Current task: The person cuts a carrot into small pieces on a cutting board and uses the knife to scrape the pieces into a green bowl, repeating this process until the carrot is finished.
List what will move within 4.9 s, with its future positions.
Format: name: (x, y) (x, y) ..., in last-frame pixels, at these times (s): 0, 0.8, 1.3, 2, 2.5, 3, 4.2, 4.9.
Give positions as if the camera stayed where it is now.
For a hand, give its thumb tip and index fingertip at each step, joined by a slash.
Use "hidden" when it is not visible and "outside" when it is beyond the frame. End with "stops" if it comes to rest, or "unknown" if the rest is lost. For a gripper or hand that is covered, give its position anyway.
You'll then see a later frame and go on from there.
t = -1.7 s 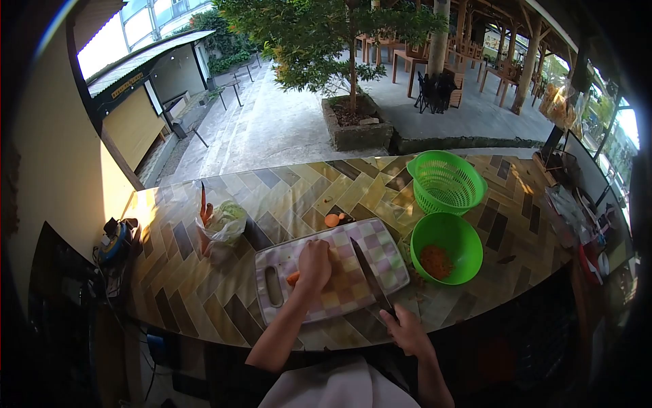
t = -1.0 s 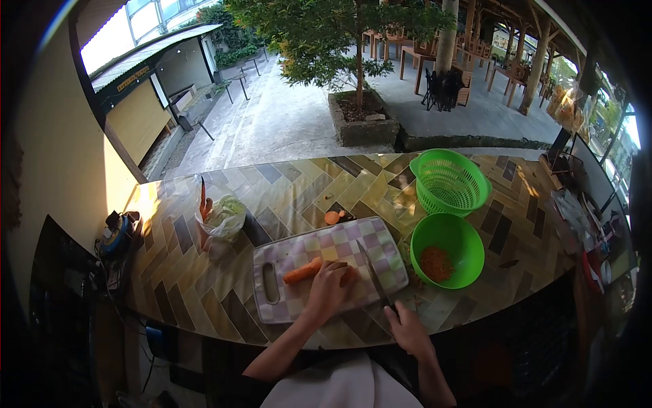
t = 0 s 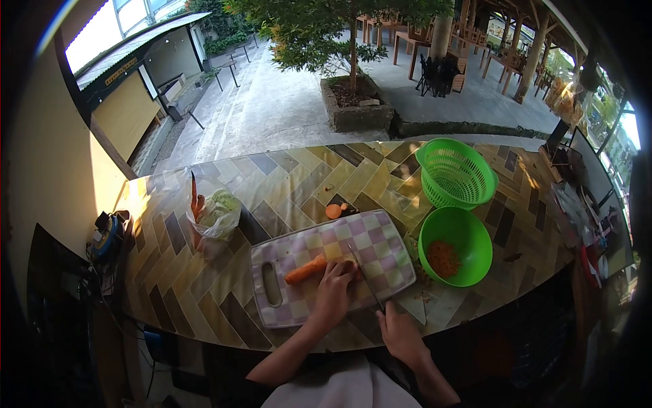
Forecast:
kitchen knife with black handle: (369, 285) (365, 279) (362, 280) (365, 280) (359, 271) (362, 276) stops
right hand: (378, 313)/(388, 316) (375, 310)/(384, 311) (371, 312)/(381, 310) (374, 309)/(384, 309) (368, 301)/(377, 300) (372, 309)/(381, 308) (366, 302)/(375, 305) (365, 300)/(373, 301)

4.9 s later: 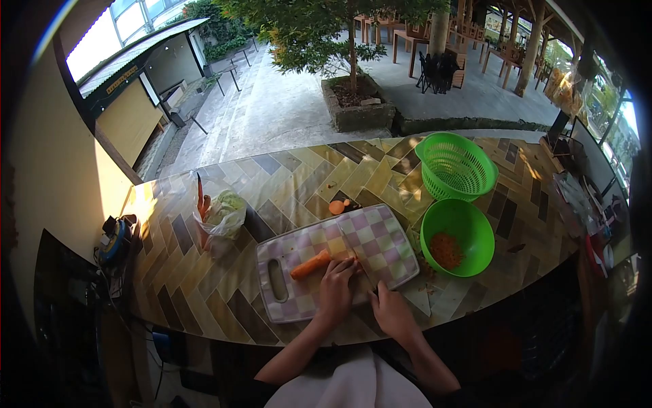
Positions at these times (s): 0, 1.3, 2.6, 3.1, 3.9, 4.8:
left hand: (359, 273)/(356, 262) (355, 275)/(355, 264) (353, 278)/(354, 266) (352, 278)/(354, 268) (349, 282)/(352, 268) (348, 282)/(351, 270)

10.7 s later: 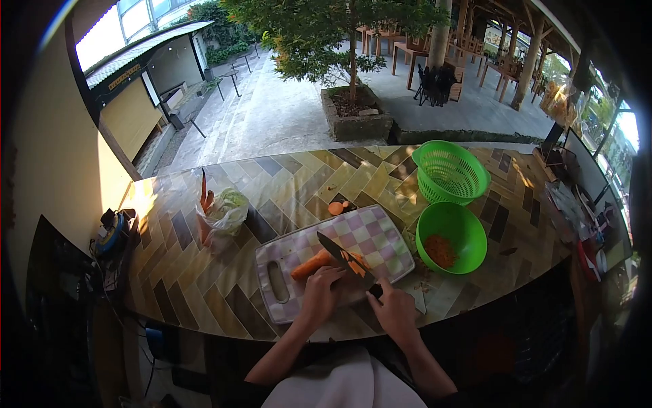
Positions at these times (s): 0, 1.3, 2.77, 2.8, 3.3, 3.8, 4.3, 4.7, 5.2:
kitchen knife with black handle: (349, 261) (368, 280) (370, 286) (371, 286) (378, 276) (365, 276) (363, 287) stops
small sliced carrot piece: (341, 272) hidden (338, 285) (338, 285) (338, 285) (331, 283) (333, 282) stops
left hand: (342, 283)/(344, 272) (370, 267)/(374, 266) (355, 277)/(361, 270) (354, 278)/(362, 271) (349, 262)/(352, 255) (332, 285)/(336, 276) stops
right hand: (368, 295)/(379, 286) (386, 307)/(394, 293) (388, 310)/(398, 298) (389, 310)/(398, 298) (398, 311)/(409, 302) (386, 310)/(397, 300) (383, 313)/(392, 312) (384, 312)/(392, 315) (379, 312)/(385, 313)

